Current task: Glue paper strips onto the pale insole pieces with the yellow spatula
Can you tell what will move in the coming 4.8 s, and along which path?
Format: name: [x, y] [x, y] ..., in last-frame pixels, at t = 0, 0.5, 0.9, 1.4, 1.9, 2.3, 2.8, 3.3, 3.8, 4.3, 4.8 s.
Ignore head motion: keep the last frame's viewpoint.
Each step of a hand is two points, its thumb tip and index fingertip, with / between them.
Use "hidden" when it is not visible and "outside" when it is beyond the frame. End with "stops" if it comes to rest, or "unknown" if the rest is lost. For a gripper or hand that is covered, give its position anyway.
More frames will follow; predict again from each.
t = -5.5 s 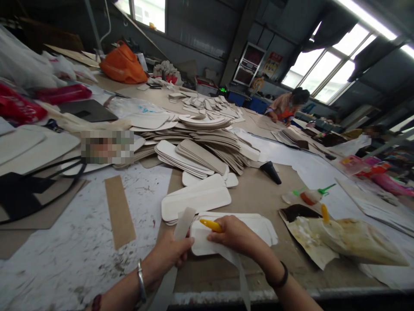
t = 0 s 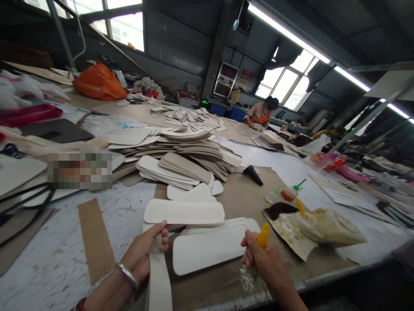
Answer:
yellow glue spatula: [260, 244] [243, 247] [226, 244] [266, 238] [257, 237] [213, 247] [244, 234] [262, 233] [186, 262] [198, 251] [263, 234]
bundle of paper strips: [157, 263] [157, 279] [158, 284] [158, 274] [160, 268] [159, 275] [159, 274] [146, 280] [140, 304] [153, 288] [167, 291]
single paper strip: hidden hidden hidden hidden hidden hidden hidden hidden hidden [181, 242] [241, 287]
left hand: [168, 224]/[165, 227] [183, 249]/[175, 269] [181, 250]/[172, 273] [181, 248]/[172, 272] [181, 246]/[172, 270] [181, 248]/[173, 271] [181, 247]/[174, 269] [172, 248]/[166, 264] [168, 275]/[165, 308] [177, 265]/[180, 275] [186, 289]/[180, 303]
right hand: [246, 229]/[243, 247] [247, 229]/[229, 243] [210, 241]/[215, 245] [251, 231]/[252, 234] [244, 237]/[243, 237] [209, 244]/[208, 246] [234, 231]/[235, 234] [248, 228]/[246, 230] [163, 269]/[172, 272] [179, 252]/[181, 261] [243, 234]/[242, 237]

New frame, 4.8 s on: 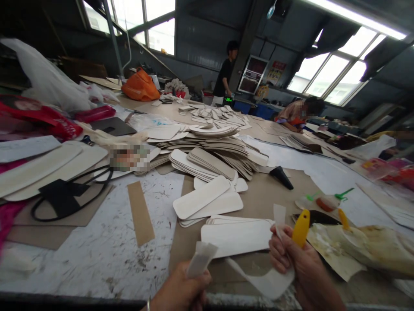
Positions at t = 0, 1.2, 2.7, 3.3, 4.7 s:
yellow glue spatula: [299, 237] [222, 219] [267, 239] [304, 252] [286, 234]
bundle of paper strips: [197, 268] [196, 239] [200, 238] [194, 239] [163, 241]
pale insole piece: [237, 238] [237, 238] [237, 238] [242, 243] [223, 231]
single paper strip: [272, 283] [250, 249] [240, 241] [240, 243] [224, 232]
left hand: [215, 271]/[208, 282] [213, 222]/[208, 232] [215, 229]/[206, 237] [214, 232]/[198, 245] [183, 225]/[179, 230]
right hand: [275, 232]/[273, 236] [222, 228]/[224, 230] [274, 242]/[274, 244] [286, 245]/[287, 252] [266, 229]/[267, 243]

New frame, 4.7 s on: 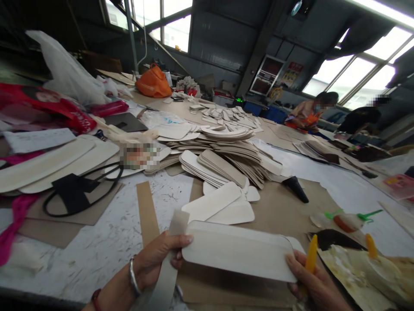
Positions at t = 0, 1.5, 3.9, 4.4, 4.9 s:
yellow glue spatula: [310, 263] hidden outside [279, 253] [273, 256]
bundle of paper strips: [171, 255] hidden hidden [205, 271] [204, 269]
pale insole piece: [238, 251] [211, 215] stops
single paper strip: [238, 251] [211, 215] stops

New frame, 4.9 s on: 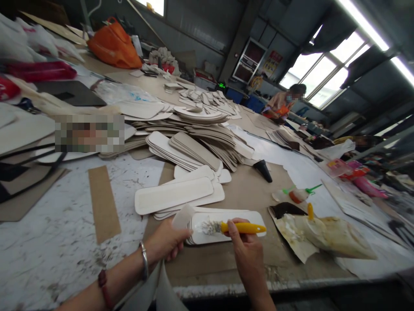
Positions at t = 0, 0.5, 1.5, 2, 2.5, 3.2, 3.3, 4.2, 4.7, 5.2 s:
yellow glue spatula: [234, 228] [276, 230] [229, 236] [248, 239] [216, 220] [209, 221] [227, 224] [256, 216] [270, 221] [288, 231]
bundle of paper strips: [168, 249] [173, 243] [178, 268] [190, 268] [170, 238] [177, 229] [177, 228] [179, 227] [179, 229] [161, 242]
single paper strip: hidden hidden [203, 234] [216, 253] [223, 253] [225, 250] [231, 238] [221, 227] [224, 227] [232, 227]
left hand: [192, 231]/[185, 236] [192, 229]/[184, 236] [204, 247]/[202, 262] [209, 277]/[206, 278] [194, 221]/[185, 226] unknown
right hand: [232, 223]/[231, 223] [267, 226]/[266, 225] [213, 229]/[212, 242] [235, 227]/[233, 231] [211, 228]/[216, 234] [212, 229]/[214, 228] [227, 230]/[228, 230] [254, 221]/[256, 221] [266, 223]/[266, 228] [271, 223]/[277, 232]

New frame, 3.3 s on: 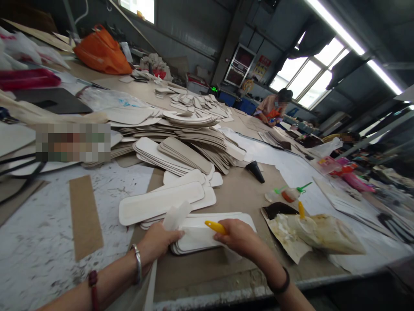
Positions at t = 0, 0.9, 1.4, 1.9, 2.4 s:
yellow glue spatula: [218, 228] [248, 218] [261, 222] [277, 232] [262, 240]
bundle of paper strips: [165, 237] [167, 236] [167, 237] [145, 253] [116, 267]
pale insole piece: [213, 232] [213, 232] [213, 232] [222, 232] [198, 241]
single paper strip: [221, 244] [212, 232] [214, 232] [223, 231] [197, 242]
left hand: [184, 231]/[177, 235] [186, 231]/[175, 240] [185, 232]/[177, 239] [175, 223]/[171, 231] [151, 243]/[153, 238]
right hand: [218, 235]/[218, 235] [246, 224]/[249, 224] [257, 225]/[258, 230] [260, 225]/[267, 234] [246, 234]/[249, 240]

